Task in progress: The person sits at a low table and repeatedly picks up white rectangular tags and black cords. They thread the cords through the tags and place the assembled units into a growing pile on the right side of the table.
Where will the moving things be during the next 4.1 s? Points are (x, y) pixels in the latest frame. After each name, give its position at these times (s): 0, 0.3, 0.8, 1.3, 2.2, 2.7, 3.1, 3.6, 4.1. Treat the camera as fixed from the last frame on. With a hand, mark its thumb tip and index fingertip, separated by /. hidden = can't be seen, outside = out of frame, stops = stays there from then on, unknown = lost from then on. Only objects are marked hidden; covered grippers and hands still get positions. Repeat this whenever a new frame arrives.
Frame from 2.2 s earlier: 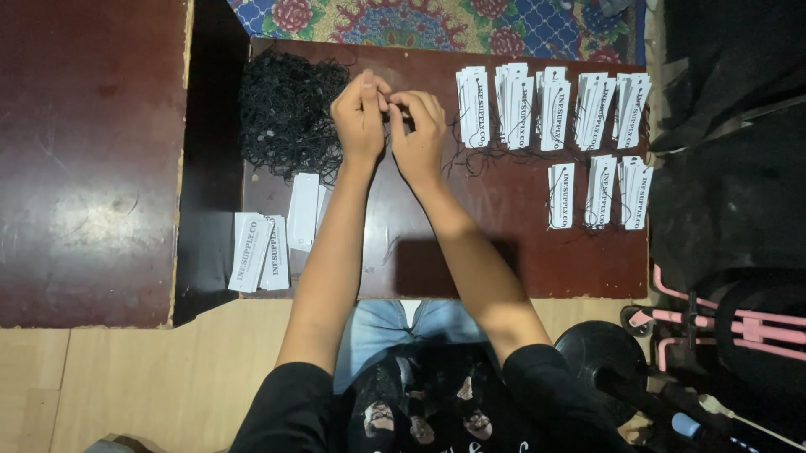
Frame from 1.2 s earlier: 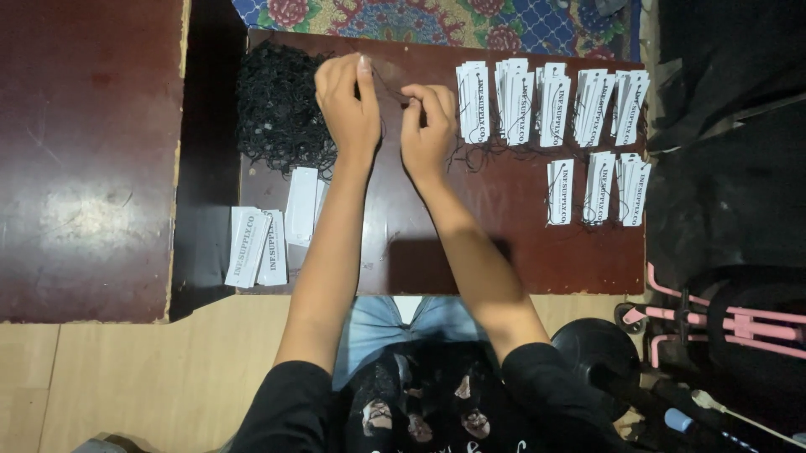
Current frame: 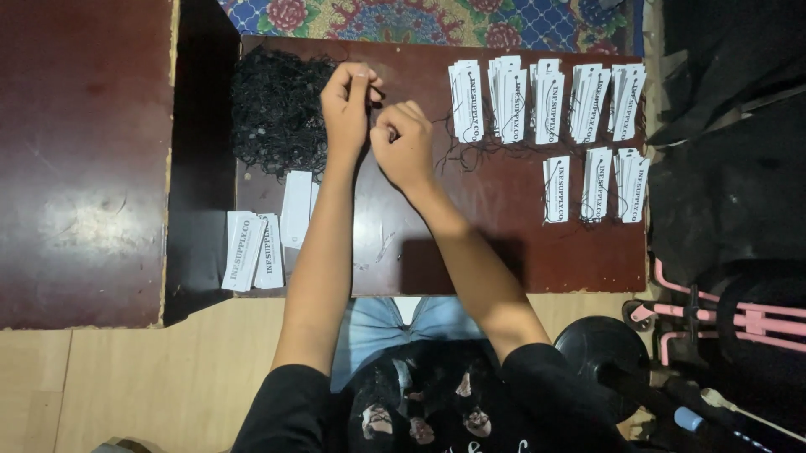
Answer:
white printed paper tag: (296, 208) (296, 208) (296, 208) (293, 211) (417, 111) (420, 104) stops
thin black cord: (374, 108) (368, 121) (374, 112) (392, 135) (396, 135) (403, 134) (403, 136) (406, 135) (399, 139)
left hand: (363, 69)/(374, 80) (351, 67)/(362, 75) (367, 74)/(376, 80) (387, 81)/(391, 91) (401, 81)/(399, 82) (410, 88)/(415, 83) (413, 92)/(418, 86) (416, 94)/(421, 88) (410, 91)/(418, 84)
right hand: (389, 128)/(390, 138) (380, 160)/(389, 167) (359, 140)/(364, 148) (296, 205)/(310, 179) (421, 105)/(411, 90) (418, 104)/(419, 75) (422, 99)/(420, 77) (421, 98)/(423, 77) (415, 99)/(416, 79)

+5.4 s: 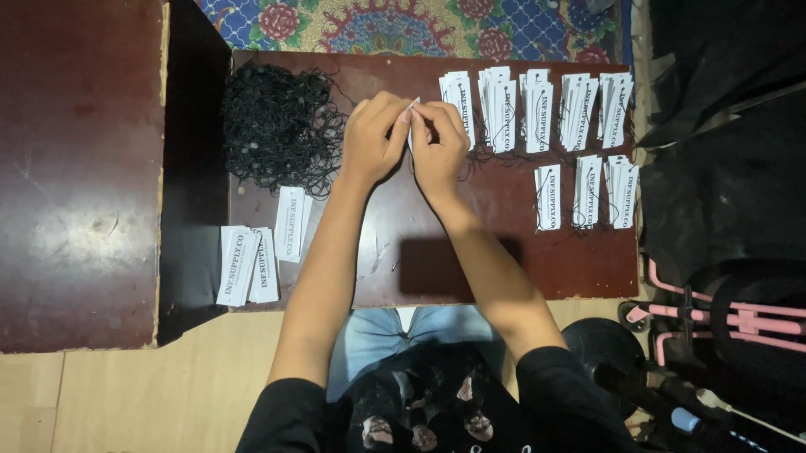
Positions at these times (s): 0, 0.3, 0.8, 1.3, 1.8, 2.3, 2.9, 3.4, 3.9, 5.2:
white printed paper tag: (412, 123) (410, 131) (402, 112) (385, 108) (392, 105) (560, 164) (551, 193) stops
thin black cord: (408, 120) (414, 118) (387, 128) (375, 116) (382, 112) hidden hidden hidden hidden hidden
thin black cord: hidden hidden hidden hidden hidden hidden hidden hidden (347, 115) (408, 129)
left hand: (410, 112)/(420, 107) (409, 105)/(417, 109) (381, 90)/(386, 94) (359, 83)/(366, 82) (362, 82)/(372, 83) (365, 79)/(382, 89) (365, 80)/(379, 92) (320, 81)/(349, 93) (293, 79)/(333, 88) (416, 114)/(405, 150)
right hand: (415, 110)/(413, 106) (420, 110)/(417, 112) (387, 168)/(385, 171) (386, 134)/(394, 119) (397, 125)/(402, 110) (543, 186)/(556, 176) (546, 207)/(558, 200) (467, 177)/(469, 169) (360, 124)/(355, 110) (418, 139)/(414, 141)

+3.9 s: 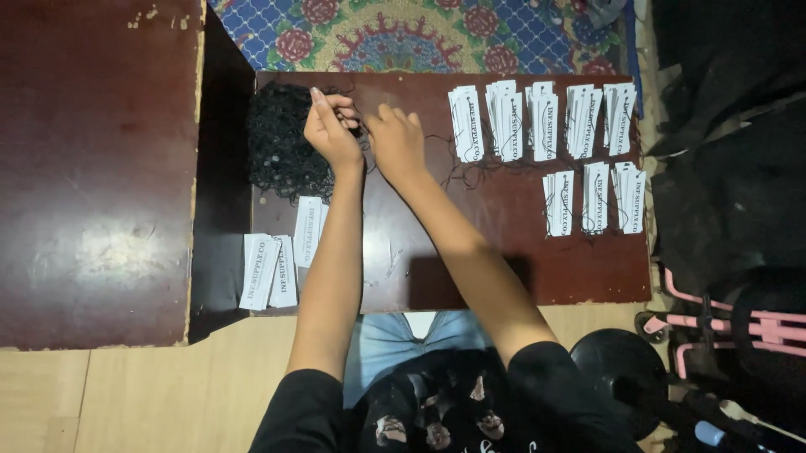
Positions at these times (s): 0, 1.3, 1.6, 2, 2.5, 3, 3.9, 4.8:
white printed paper tag: (307, 230) (307, 230) (307, 230) (307, 230) (307, 230) (307, 230) (299, 223) (422, 146)
thin black cord: (361, 126) (421, 137) (422, 138) (386, 158) (396, 151) (398, 168) (395, 164) (398, 158)
left hand: (313, 93)/(349, 101) (428, 123)/(418, 157) (426, 128)/(432, 131) (378, 98)/(385, 101) (401, 109)/(406, 113) (403, 109)/(406, 113) (398, 106)/(402, 116) (413, 119)/(417, 112)
right hand: (374, 135)/(369, 121) (430, 147)/(427, 148) (421, 152)/(417, 152) (396, 207)/(402, 207) (388, 185)/(389, 181) (318, 230)/(308, 200) (307, 190)/(296, 180) (430, 126)/(435, 111)

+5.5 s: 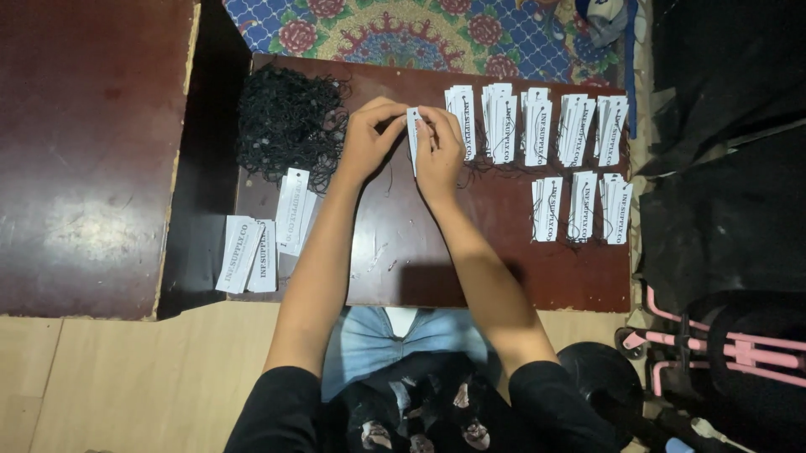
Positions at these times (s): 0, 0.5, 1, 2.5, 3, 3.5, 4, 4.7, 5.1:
white printed paper tag: (414, 140) (411, 139) (413, 149) (381, 108) (381, 107) (488, 124) (547, 206) stops
thin black cord: (392, 164) (392, 165) (391, 171) (375, 117) (377, 115) hidden hidden hidden hidden
left hand: (408, 116)/(416, 108) (410, 119)/(416, 113) (414, 122)/(419, 118) (357, 85)/(367, 87) (356, 85)/(367, 85) (350, 81)/(368, 89) (351, 81)/(367, 88) (346, 85)/(367, 101) (307, 82)/(334, 95)
right hand: (420, 119)/(418, 108) (415, 122)/(415, 112) (418, 123)/(418, 121) (389, 144)/(400, 129) (390, 141)/(396, 126) (488, 171)/(490, 155) (560, 239)/(570, 232) (471, 178)/(481, 163) (362, 134)/(367, 125)

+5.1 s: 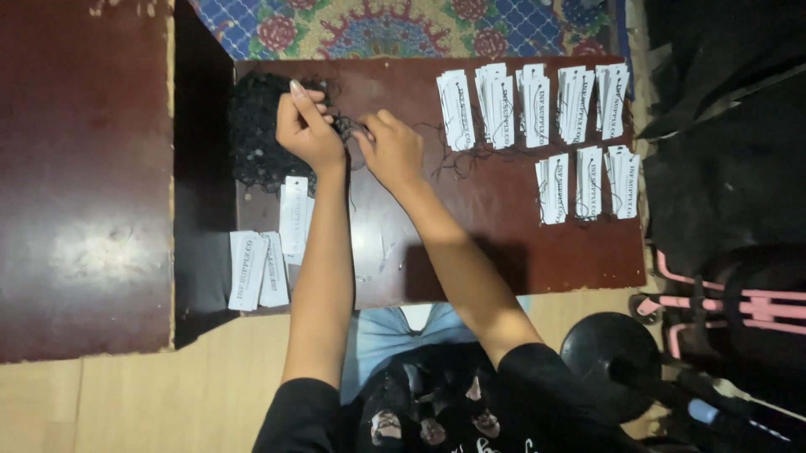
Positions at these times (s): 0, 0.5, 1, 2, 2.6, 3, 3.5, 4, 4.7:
thin black cord: (349, 128) (384, 108) (387, 106) (390, 101) (374, 117) (362, 137) (351, 130) (347, 130) (382, 123)
left hand: (296, 91)/(326, 101) (376, 92)/(386, 98) (382, 92)/(382, 113) (366, 87)/(374, 108) (327, 82)/(346, 90) (327, 84)/(338, 71) (314, 82)/(327, 71) (318, 81)/(331, 74) (377, 94)/(388, 93)
right hand: (358, 135)/(362, 125) (387, 107)/(386, 107) (408, 102)/(403, 90) (412, 102)/(403, 96) (398, 112)/(390, 105) (379, 128)/(372, 128) (369, 148)/(354, 154) (368, 161)/(357, 163) (292, 216)/(302, 184)

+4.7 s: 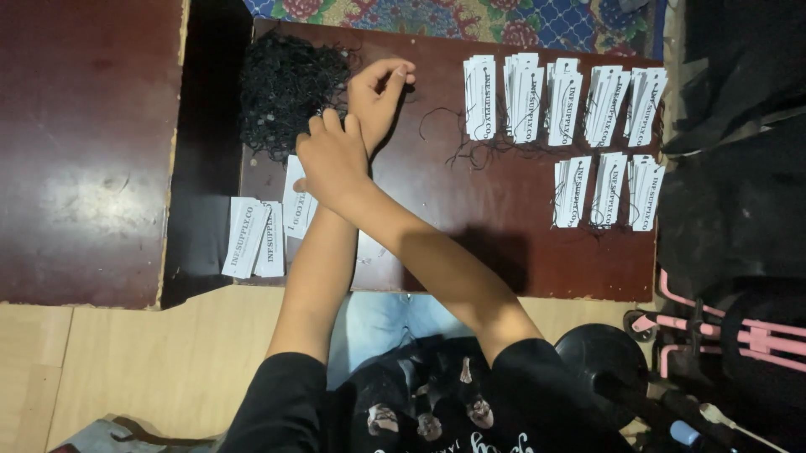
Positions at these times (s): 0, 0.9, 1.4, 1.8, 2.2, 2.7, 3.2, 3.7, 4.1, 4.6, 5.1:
white printed paper tag: (298, 195) (422, 113) (432, 107) (425, 108) (424, 108) (428, 96) (418, 104) (398, 77) (404, 79) (412, 84) (533, 191)
thin black cord: (403, 101) (397, 103) (414, 97) (412, 92) (412, 92) (426, 84) (428, 84) (381, 95) (388, 93) (406, 84) hidden
left hand: (402, 68)/(413, 69) (407, 73)/(408, 49) (422, 83)/(426, 81) (419, 77)/(424, 76) (418, 77)/(423, 74) (424, 79)/(431, 76) (418, 77)/(422, 76) (377, 53)/(379, 53) (385, 57)/(389, 55) (391, 60)/(395, 60) (387, 53)/(401, 63)
right hand: (298, 188)/(313, 155) (427, 88)/(439, 65) (443, 89)/(446, 68) (435, 91)/(429, 71) (433, 89)/(428, 70) (435, 85)/(432, 72) (437, 86)/(432, 88) (394, 139)/(391, 143) (398, 108)/(418, 84) (412, 113)/(424, 100) (523, 209)/(537, 206)

